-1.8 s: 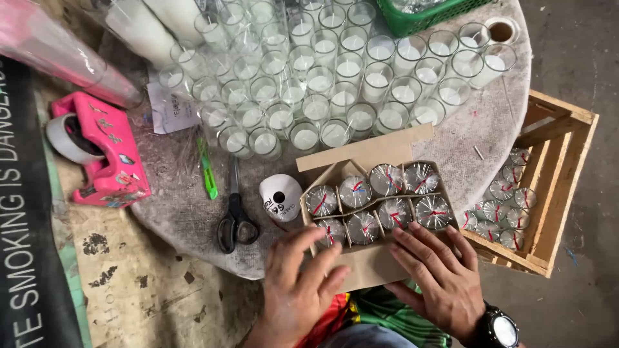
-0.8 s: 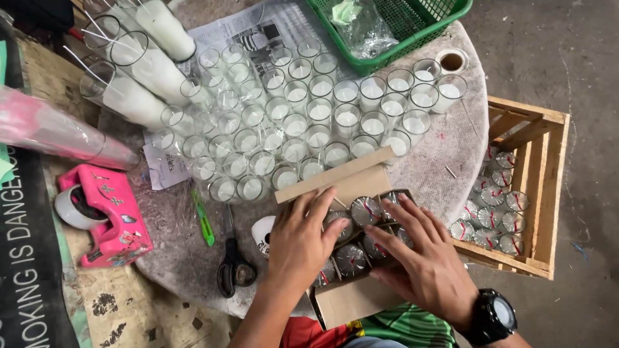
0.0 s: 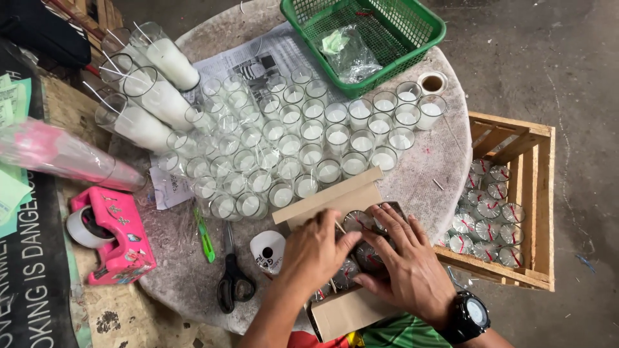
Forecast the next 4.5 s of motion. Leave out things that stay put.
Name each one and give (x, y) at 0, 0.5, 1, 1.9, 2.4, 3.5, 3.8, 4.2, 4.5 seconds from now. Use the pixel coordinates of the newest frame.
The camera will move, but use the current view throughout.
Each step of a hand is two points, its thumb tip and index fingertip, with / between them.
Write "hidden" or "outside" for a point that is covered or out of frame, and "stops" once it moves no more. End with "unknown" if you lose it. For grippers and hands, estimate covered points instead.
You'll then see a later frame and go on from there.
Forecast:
brown cardboard box of wrapped candles: (353, 256) (353, 255) (357, 256) (352, 256) (353, 254) (353, 264) (358, 265) stops
left hand: (357, 229)/(338, 218) (355, 241)/(347, 201) (377, 283)/(353, 203) (371, 301)/(357, 203) (373, 296)/(362, 213) (334, 245)/(304, 190) (320, 246)/(322, 220) (349, 300)/(349, 270) (344, 299)/(348, 274)
right hand: (354, 277)/(360, 231) (352, 270)/(361, 219) (403, 294)/(416, 235) (374, 239)/(366, 205) (372, 236)/(362, 206) (377, 247)/(369, 209) (393, 314)/(392, 285) (385, 319)/(396, 279) (386, 318)/(406, 252)

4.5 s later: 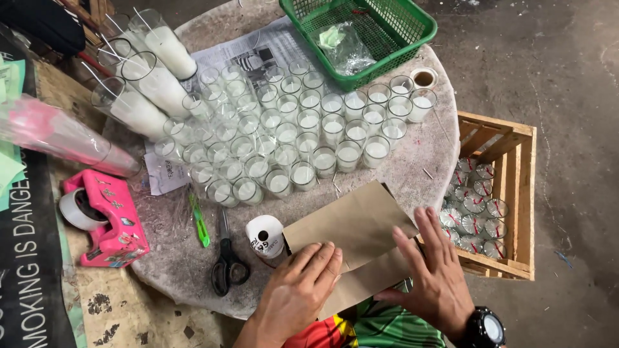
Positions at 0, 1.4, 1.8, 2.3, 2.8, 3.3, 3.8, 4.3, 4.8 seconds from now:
white spool of red ribbon: (265, 237) (265, 237) (265, 237) (265, 237) (265, 237) (265, 237) (262, 232) (237, 232) (205, 247)
left hand: (336, 275)/(340, 252) (399, 301)/(372, 212) (382, 306)/(375, 219) (381, 301)/(376, 215) (370, 297)/(345, 234) (313, 285)/(280, 223) (269, 257)/(261, 236) (227, 252)/(210, 233) (174, 276)/(168, 250)
right hand: (375, 297)/(396, 231) (369, 293)/(378, 239) (405, 210)/(398, 178) (385, 210)/(378, 185) (379, 212)/(374, 177) (379, 210)/(373, 173) (380, 211)/(373, 176) stops

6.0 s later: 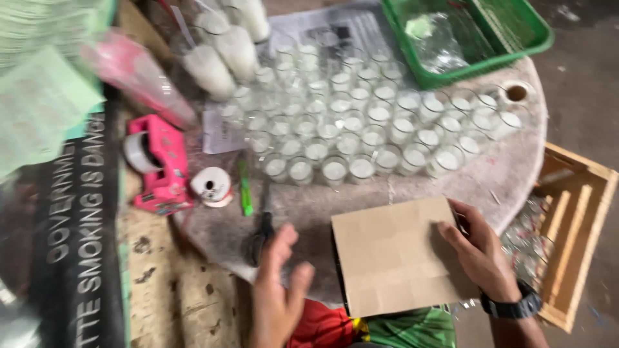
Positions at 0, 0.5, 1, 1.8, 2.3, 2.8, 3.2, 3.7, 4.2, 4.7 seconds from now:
brown cardboard box of wrapped candles: (403, 256) (391, 251) (392, 249) (397, 245) (398, 242) (393, 219) (385, 206) (394, 236) (393, 250) (368, 233)
left hand: (305, 266)/(288, 230) (343, 256)/(318, 214) (351, 255)/(326, 211) (351, 236)/(333, 190) (349, 221)/(344, 187) (332, 209)/(341, 179) (329, 199)/(344, 173) (335, 206)/(346, 181) (340, 224)/(331, 192) (328, 239)/(330, 206)
right hand: (444, 225)/(446, 201) (441, 231)/(446, 214) (442, 235)/(451, 206) (440, 233)/(447, 185) (438, 228)/(411, 224) (448, 233)/(411, 228) (420, 220)/(406, 228) (460, 238)/(421, 223) (454, 274)/(459, 232) (423, 261)/(419, 215)

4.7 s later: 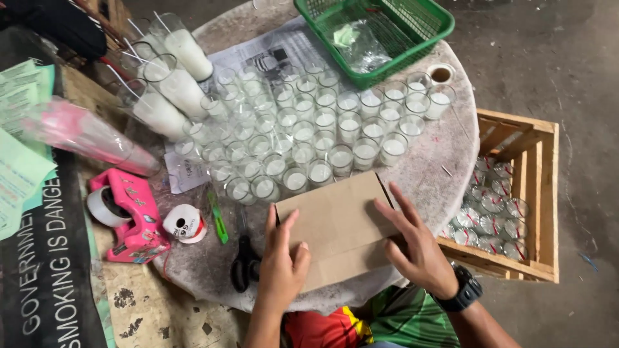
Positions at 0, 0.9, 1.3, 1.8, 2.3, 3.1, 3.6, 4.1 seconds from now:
brown cardboard box of wrapped candles: (336, 230) (335, 234) (345, 232) (349, 218) (349, 214) (336, 244) (342, 253) (345, 232)
left hand: (302, 246)/(296, 213) (343, 257)/(326, 234) (346, 264)/(326, 242) (351, 258)/(329, 236) (358, 252)/(332, 230) (338, 284)/(329, 259) (327, 318)/(321, 295) (302, 240)/(275, 222)
right hand: (391, 243)/(376, 201) (357, 280)/(353, 217) (366, 278)/(357, 220) (364, 266)/(363, 214) (368, 272)/(363, 216) (363, 290)/(357, 234) (337, 298)/(318, 255) (340, 299)/(326, 266)

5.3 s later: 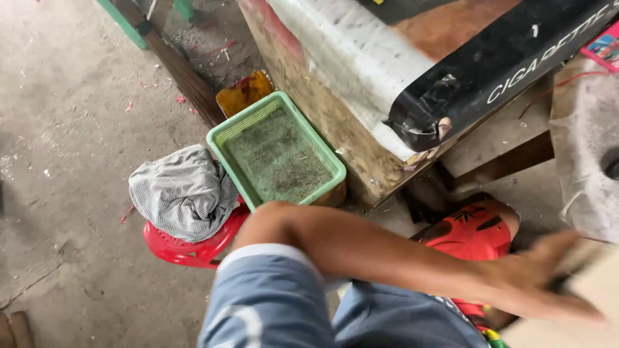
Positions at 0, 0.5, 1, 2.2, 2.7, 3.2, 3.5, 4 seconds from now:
brown cardboard box of wrapped candles: (580, 304) (395, 223) (346, 195) (303, 170) (299, 168) (303, 163) (309, 166) hidden
left hand: (591, 312)/(575, 232) (354, 203)/(338, 193) (281, 176)/(293, 135) (285, 173)/(260, 171) (259, 168)/(238, 161) (307, 190)/(302, 172) (318, 185)/(308, 174) (436, 246)/(442, 237)

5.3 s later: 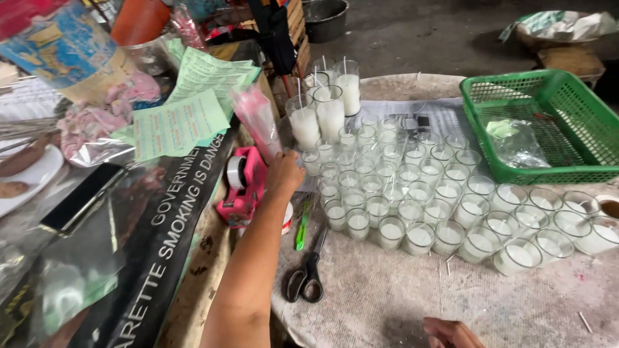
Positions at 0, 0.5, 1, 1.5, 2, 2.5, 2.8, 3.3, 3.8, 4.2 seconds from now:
small white candle in a glass: (517, 257) (517, 257) (517, 257) (517, 257) (500, 284) (456, 329) (456, 329) (456, 329) (424, 327) (425, 331)
small clear plastic wrapper: hidden hidden hidden hidden hidden hidden hidden outside (402, 321) (400, 305)
left hand: (302, 169)/(297, 157) (272, 127)/(275, 130) (234, 112)/(242, 97) (353, 281)/(356, 290) (350, 282)/(358, 287) outside outside outside (393, 330)/(402, 312) (383, 294)/(391, 291)
right hand: (434, 335)/(424, 320) (425, 337)/(418, 328) (431, 345)/(425, 325) (534, 312)/(542, 299) (495, 301)/(517, 294) outside outside outside (418, 342)/(434, 299) outside/(427, 308)

